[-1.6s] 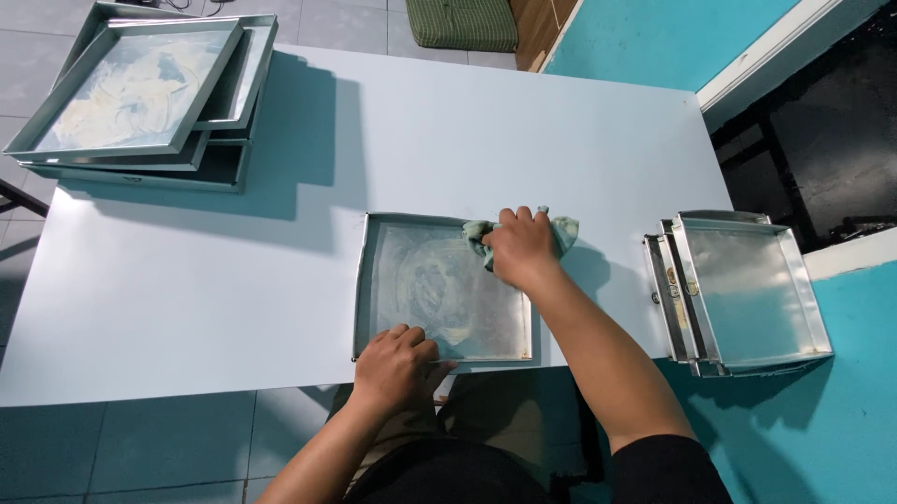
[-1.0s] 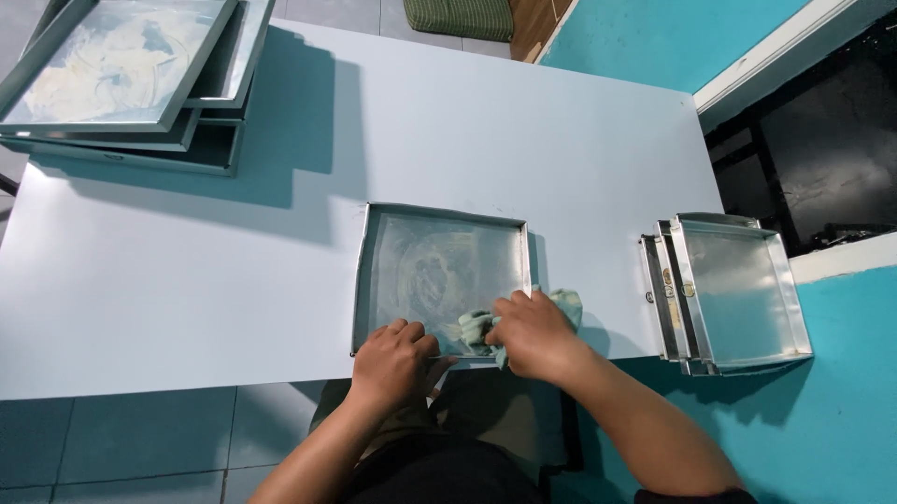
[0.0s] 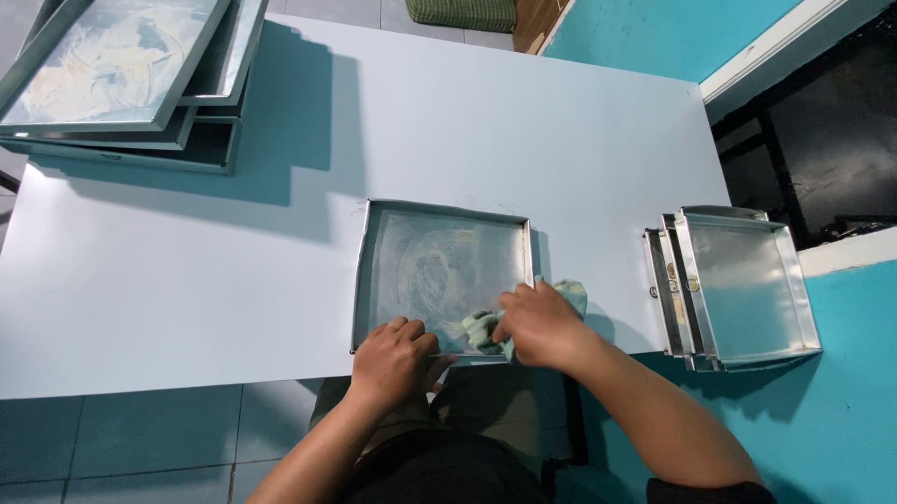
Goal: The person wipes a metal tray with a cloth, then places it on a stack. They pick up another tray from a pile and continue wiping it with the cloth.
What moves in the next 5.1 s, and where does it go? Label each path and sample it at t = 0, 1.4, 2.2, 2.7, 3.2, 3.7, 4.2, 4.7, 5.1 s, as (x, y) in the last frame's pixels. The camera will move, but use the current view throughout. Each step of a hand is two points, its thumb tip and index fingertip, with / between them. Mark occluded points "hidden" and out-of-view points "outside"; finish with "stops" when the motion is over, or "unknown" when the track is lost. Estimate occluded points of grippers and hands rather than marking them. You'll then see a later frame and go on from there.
green cloth: (520, 318) (532, 233) (440, 218) (491, 224) (454, 218) (494, 222) (445, 215) (506, 223) (461, 215)
right hand: (523, 333)/(506, 342) (515, 238)/(501, 239) (416, 224)/(403, 222) (468, 239)/(466, 239) (422, 242)/(416, 232) (472, 244)/(463, 237) (406, 247)/(407, 243) (481, 252)/(481, 245) (432, 244)/(432, 239)

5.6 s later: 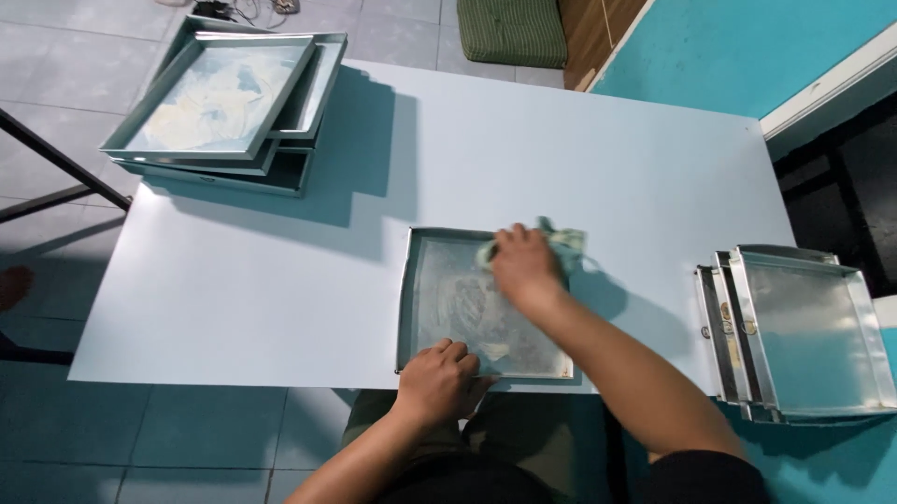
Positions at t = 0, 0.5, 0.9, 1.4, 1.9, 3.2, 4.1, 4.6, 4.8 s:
green cloth: (534, 246) (491, 239) (526, 248) (496, 241) (546, 253) (541, 278) (554, 277) (495, 266) (576, 275)
left hand: (494, 379)/(464, 374) (491, 385)/(469, 374) (494, 381)/(466, 373) (492, 382)/(468, 375) (490, 384)/(464, 378) (477, 388)/(474, 376) (495, 386)/(474, 375) stops
right hand: (504, 271)/(506, 266) (456, 270)/(458, 261) (503, 277)/(499, 269) (461, 266)/(463, 259) (515, 272)/(514, 269) (506, 295)/(507, 297) (524, 295)/(524, 296) (467, 297)/(461, 291) (548, 285)/(545, 289)

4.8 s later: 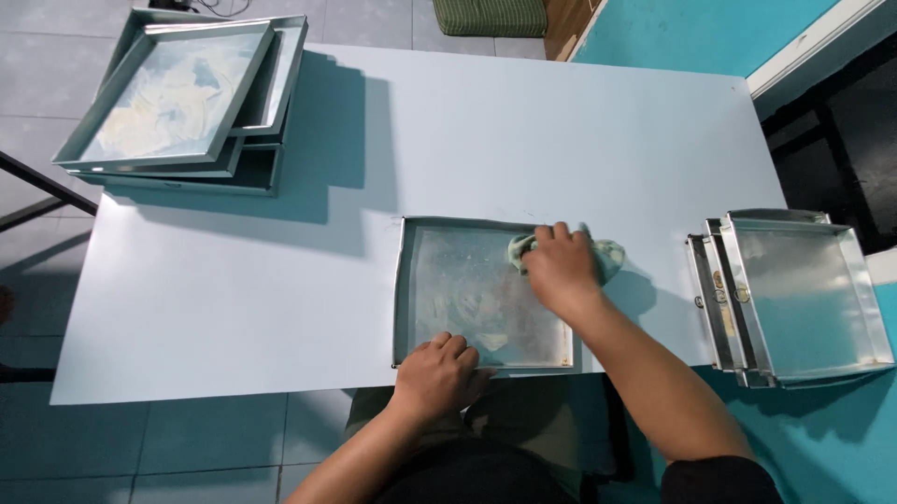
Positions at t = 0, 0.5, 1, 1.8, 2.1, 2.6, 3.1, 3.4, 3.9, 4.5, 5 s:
green cloth: (565, 255) (448, 245) (545, 246) (532, 242) (478, 252) (513, 266) (444, 262) (468, 262) (497, 260) (532, 264) (443, 256)
right hand: (537, 267)/(534, 271) (414, 271)/(413, 276) (526, 259)/(513, 253) (533, 261)/(515, 247) (457, 271)/(451, 258) (506, 282)/(487, 278) (425, 282)/(414, 285) (456, 286)/(443, 290) (484, 281)/(467, 278) (524, 282)/(505, 274) (425, 282)/(418, 292)

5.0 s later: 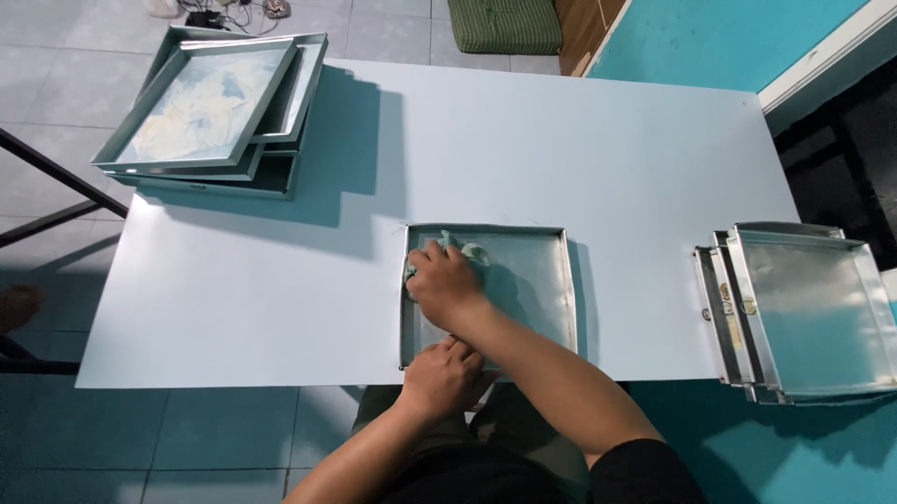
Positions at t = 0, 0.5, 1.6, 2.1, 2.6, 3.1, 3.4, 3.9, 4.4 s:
green cloth: (450, 259) (542, 274) (518, 266) (459, 240) (452, 271) (486, 247) (553, 253) (553, 324) (550, 251)
square metal tray: (488, 298) (491, 296) (487, 299) (492, 300) (493, 301) (494, 301) (506, 303) stops
left hand: (492, 370)/(474, 364) (497, 373)/(477, 366) (496, 373)/(474, 368) (492, 375)/(470, 370) (496, 375)/(474, 368) (497, 377)/(473, 368) (507, 380)/(482, 371) (502, 377)/(484, 372) (510, 377)/(482, 372)
right hand: (432, 283)/(425, 293) (545, 296)/(526, 287) (512, 285)/(495, 273) (444, 244)/(425, 251) (443, 286)/(421, 287) (486, 262)/(469, 250) (553, 266)/(543, 253) (549, 348)/(540, 320) (550, 267)/(543, 260)

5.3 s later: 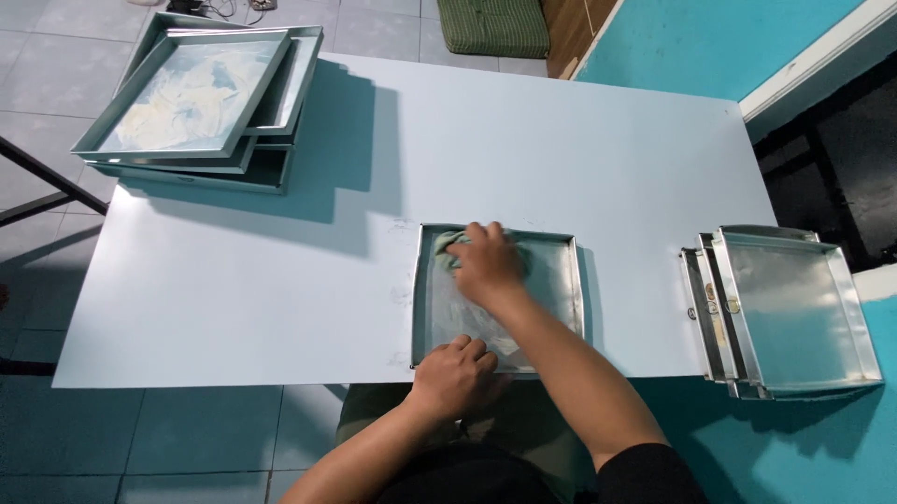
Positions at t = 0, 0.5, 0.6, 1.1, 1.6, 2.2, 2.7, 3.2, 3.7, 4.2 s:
green cloth: (465, 249) (515, 265) (540, 261) (447, 260) (540, 254) (452, 251) (503, 260) (505, 251) (490, 256) (488, 255)
right hand: (462, 264)/(450, 248) (523, 282)/(505, 268) (546, 276)/(531, 262) (444, 281)/(428, 267) (545, 270)/(533, 255) (435, 275)/(430, 274) (512, 277)/(489, 266) (505, 269)/(491, 262) (494, 273)/(476, 261) (487, 276)/(474, 262)

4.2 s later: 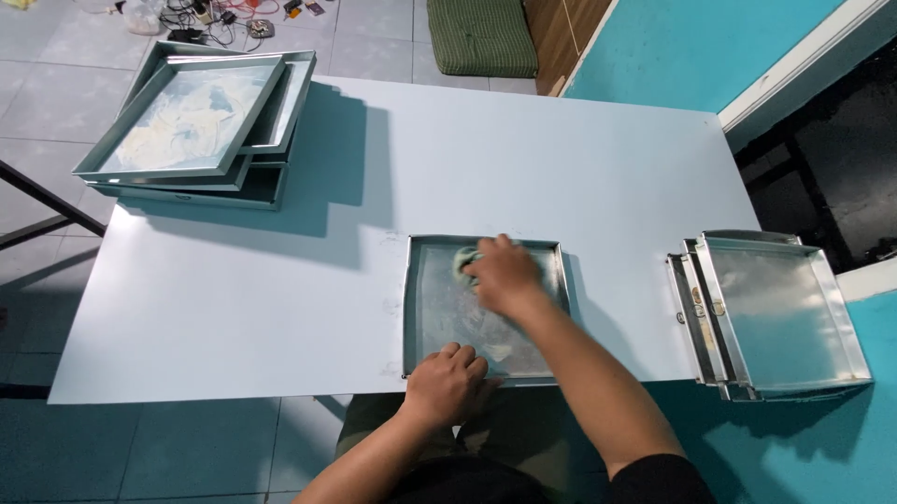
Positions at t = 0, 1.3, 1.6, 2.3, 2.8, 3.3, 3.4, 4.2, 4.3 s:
green cloth: (478, 265) (475, 286) (533, 289) (497, 304) (468, 302) (506, 305) (531, 311) (462, 298) (477, 300)
right hand: (477, 285)/(465, 271) (474, 306)/(461, 292) (542, 303)/(518, 296) (506, 326)/(494, 318) (472, 321)/(461, 317) (517, 323)/(504, 317) (543, 329)/(528, 322) (467, 317)/(448, 305) (483, 316)/(466, 303)

